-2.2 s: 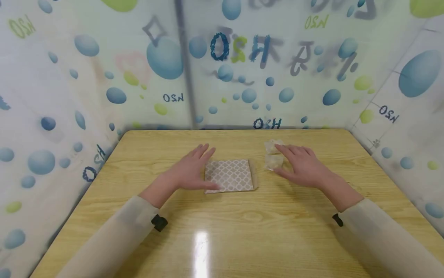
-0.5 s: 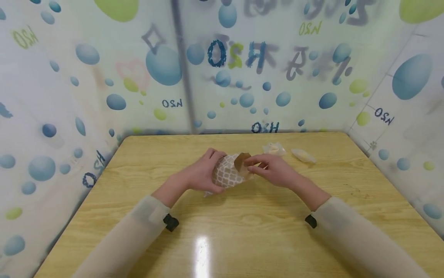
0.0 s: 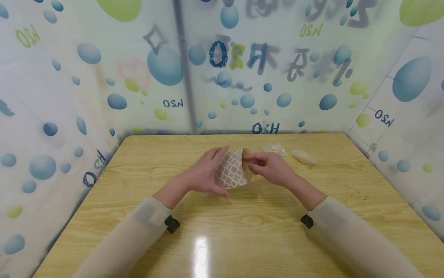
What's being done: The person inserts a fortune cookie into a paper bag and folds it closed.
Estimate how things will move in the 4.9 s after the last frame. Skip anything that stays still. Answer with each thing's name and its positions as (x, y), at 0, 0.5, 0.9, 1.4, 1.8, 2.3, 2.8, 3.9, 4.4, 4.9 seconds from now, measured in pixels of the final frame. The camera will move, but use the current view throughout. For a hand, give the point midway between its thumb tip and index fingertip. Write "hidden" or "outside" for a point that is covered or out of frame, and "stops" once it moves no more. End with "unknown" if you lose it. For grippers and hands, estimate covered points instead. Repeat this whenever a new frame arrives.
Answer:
wrapped fortune cookie: (303, 157) (303, 157) (303, 157) (303, 157) (305, 157) (302, 158) (301, 163) (254, 165) (248, 163) (243, 164)
right hand: (243, 163) (243, 165) (246, 164) (296, 146) (302, 150) (295, 157) (294, 160) (249, 161) (243, 159) (246, 157)

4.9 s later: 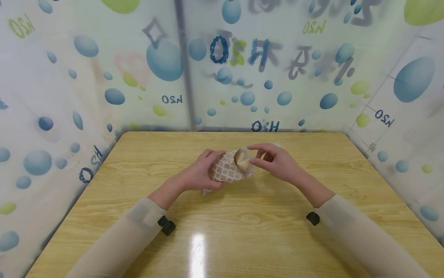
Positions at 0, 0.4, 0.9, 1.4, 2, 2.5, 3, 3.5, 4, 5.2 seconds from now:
wrapped fortune cookie: hidden hidden hidden hidden (274, 164) (274, 168) (275, 172) (269, 168) (261, 164) (249, 163)
right hand: (246, 156) (246, 158) (241, 164) (251, 158) (269, 163) (268, 171) (266, 173) (265, 165) (259, 160) (248, 159)

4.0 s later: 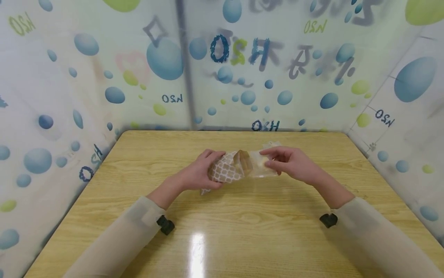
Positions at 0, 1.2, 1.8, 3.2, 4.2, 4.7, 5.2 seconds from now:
wrapped fortune cookie: (262, 164) (249, 162) (247, 164) (242, 163) hidden hidden hidden
right hand: (259, 160) (248, 158) (246, 160) (248, 161) (242, 164) (266, 149) (272, 144)

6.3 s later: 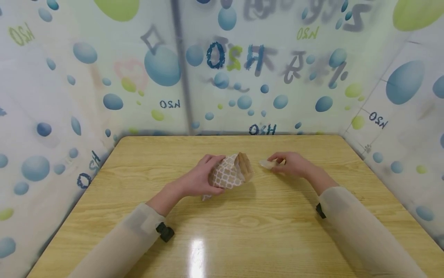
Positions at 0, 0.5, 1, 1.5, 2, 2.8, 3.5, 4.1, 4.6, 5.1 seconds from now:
patterned brown paper bag: (227, 173) (227, 173) (227, 173) (226, 172) (225, 174) (226, 174) (226, 170) (228, 170) (227, 167) (235, 162)
wrapped fortune cookie: (269, 164) (268, 158) (267, 161) (263, 157) (250, 168) (243, 165) (239, 162) (238, 162) (234, 158) (237, 153)
left hand: (221, 174) (221, 174) (220, 174) (219, 173) (220, 174) (222, 173) (221, 171) (224, 171) (222, 169) (230, 164)
right hand: (267, 165) (268, 162) (266, 153) (263, 155) (251, 165) (240, 165) (244, 162) (238, 164) (244, 152) (241, 154)

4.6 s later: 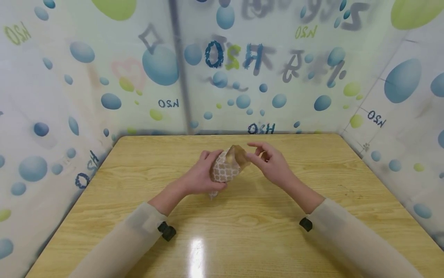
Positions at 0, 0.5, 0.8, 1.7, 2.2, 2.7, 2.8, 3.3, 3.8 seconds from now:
patterned brown paper bag: (226, 166) (234, 161) (238, 162) (235, 170) (235, 176) stops
left hand: (221, 168) (229, 163) (228, 160) (228, 159) (224, 161) stops
right hand: (243, 151) (240, 153) (244, 152) (244, 164) stops

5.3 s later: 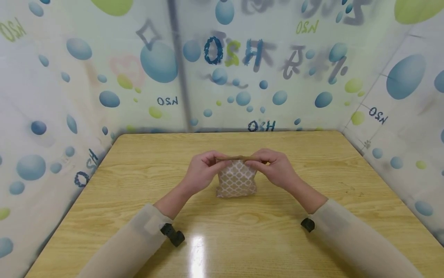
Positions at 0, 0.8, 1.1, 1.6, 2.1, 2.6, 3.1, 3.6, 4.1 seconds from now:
left hand: (227, 162) (226, 162) (226, 167) (232, 163) (232, 163) (227, 163) (222, 163) (218, 161) (216, 161)

